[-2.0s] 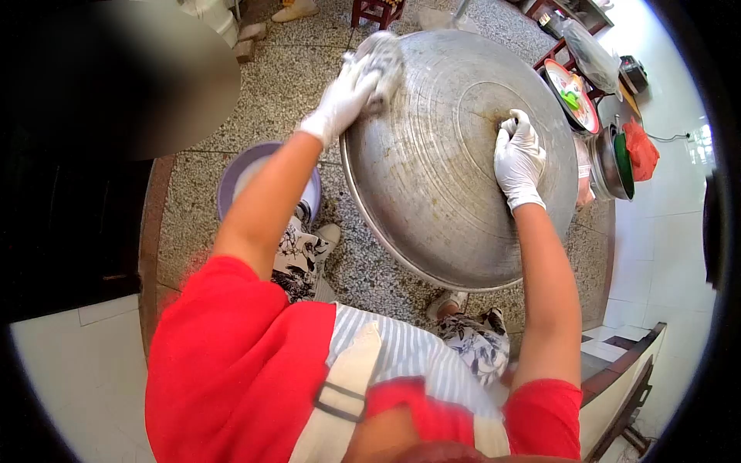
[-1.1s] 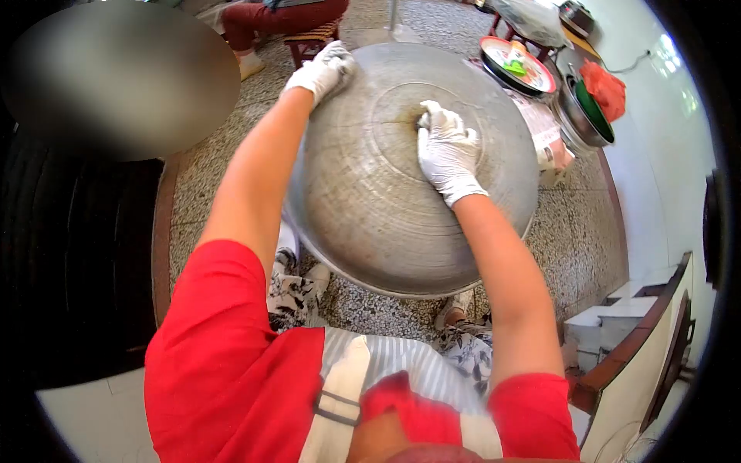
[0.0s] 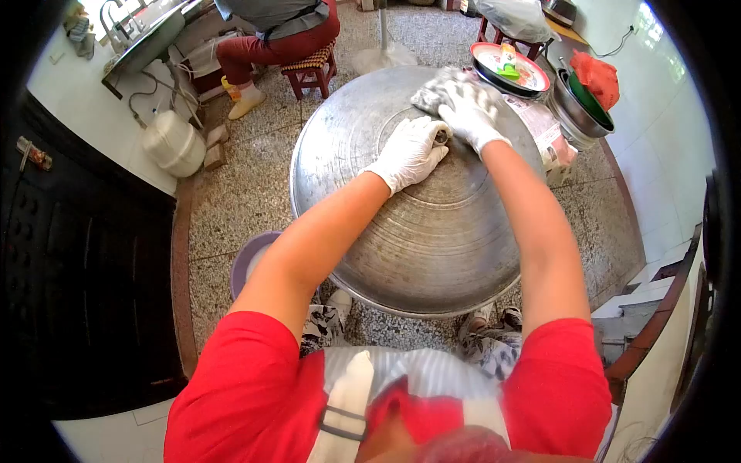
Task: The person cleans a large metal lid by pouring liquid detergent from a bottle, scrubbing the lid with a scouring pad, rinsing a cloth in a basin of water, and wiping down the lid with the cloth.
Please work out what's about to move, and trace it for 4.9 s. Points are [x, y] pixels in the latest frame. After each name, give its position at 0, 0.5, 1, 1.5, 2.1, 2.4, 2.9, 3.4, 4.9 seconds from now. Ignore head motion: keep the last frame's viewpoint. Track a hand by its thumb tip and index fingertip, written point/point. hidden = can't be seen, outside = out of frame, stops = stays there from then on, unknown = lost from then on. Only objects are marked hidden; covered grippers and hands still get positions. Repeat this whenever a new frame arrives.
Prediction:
grey cleaning cloth: [449, 90] [434, 73] [537, 192] [487, 245] [465, 115] [449, 247] [496, 105] [495, 255] [330, 268]
left hand: [442, 153]/[446, 137] [440, 152]/[442, 137] [442, 150]/[442, 130] [439, 145]/[440, 128] [443, 137]/[438, 127] [445, 136]/[441, 127] [446, 139]/[444, 131] [444, 138]/[440, 127] [446, 137]/[432, 117]
right hand: [441, 109]/[449, 83] [439, 79]/[436, 68] [533, 207]/[552, 195] [460, 272]/[501, 237] [458, 135]/[453, 112] [440, 291]/[435, 257] [502, 112]/[497, 98] [465, 290]/[493, 261] [334, 297]/[322, 271]

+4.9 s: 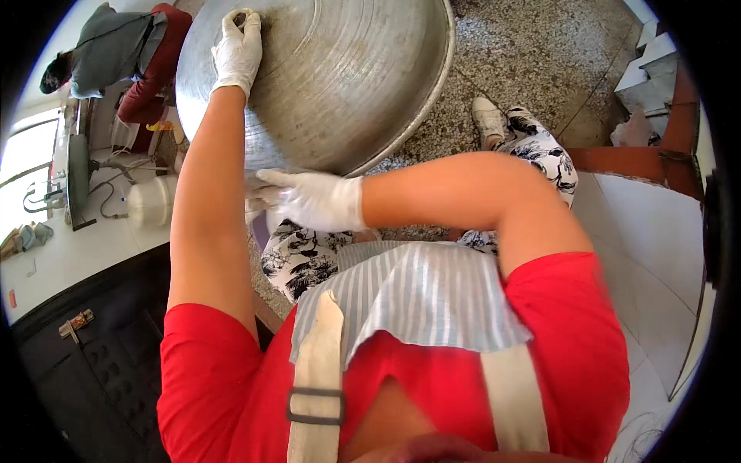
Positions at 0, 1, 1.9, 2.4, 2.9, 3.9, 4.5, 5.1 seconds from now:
grey cleaning cloth: [257, 197] outside outside [191, 49] outside [402, 33] outside [388, 98]
right hand: [281, 217]/[253, 205] outside outside [196, 63]/[181, 63] [338, 49]/[325, 15] [383, 79]/[418, 26] outside [377, 161]/[374, 110]

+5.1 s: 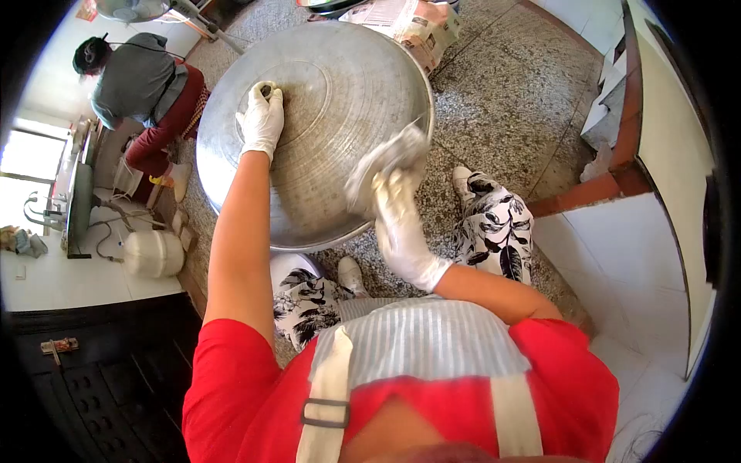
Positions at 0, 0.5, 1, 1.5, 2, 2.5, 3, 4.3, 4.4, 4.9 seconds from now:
grey cleaning cloth: [389, 166] [401, 218] [289, 266] [265, 185] [279, 214] [213, 130] [280, 194] [218, 137] [207, 129] [274, 42]
left hand: [277, 91]/[268, 85] [234, 165]/[251, 138] [260, 268]/[274, 246] [317, 186]/[285, 156] [294, 257]/[303, 246] [247, 114]/[240, 102] [303, 220]/[308, 202] [228, 138]/[236, 132] [226, 126]/[226, 117] [292, 45]/[297, 40]
right hand: [381, 216]/[380, 175] [433, 191]/[386, 187] [367, 203]/[353, 199] [347, 126]/[344, 92] [351, 124]/[339, 96] [351, 129]/[340, 98] [352, 129]/[340, 98] [350, 132]/[339, 99] [349, 132]/[338, 100] [352, 140]/[336, 103]

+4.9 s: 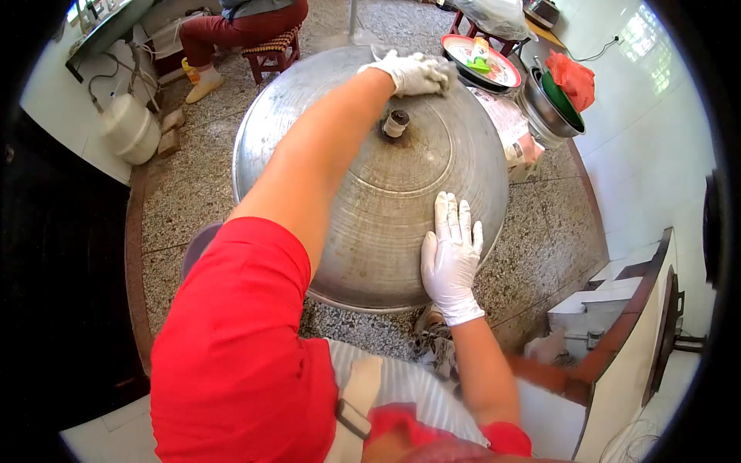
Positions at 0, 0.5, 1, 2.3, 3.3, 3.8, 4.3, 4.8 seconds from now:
grey cleaning cloth: [426, 72] [250, 94] [370, 284] [502, 216] [370, 243] [451, 130] [360, 272] [179, 165]
left hand: [439, 92]/[442, 90] [254, 107]/[263, 96] [397, 329]/[416, 315] [496, 242]/[502, 243] [387, 286]/[402, 257] [478, 163]/[475, 135] [339, 318]/[360, 312] [197, 146]/[205, 130]
right hand: [428, 235]/[445, 195] [430, 230]/[444, 193] [432, 226]/[444, 190] [431, 240]/[440, 214] [481, 259]/[466, 244] [485, 261]/[470, 246] [484, 257]/[467, 243] [494, 258]/[477, 242]

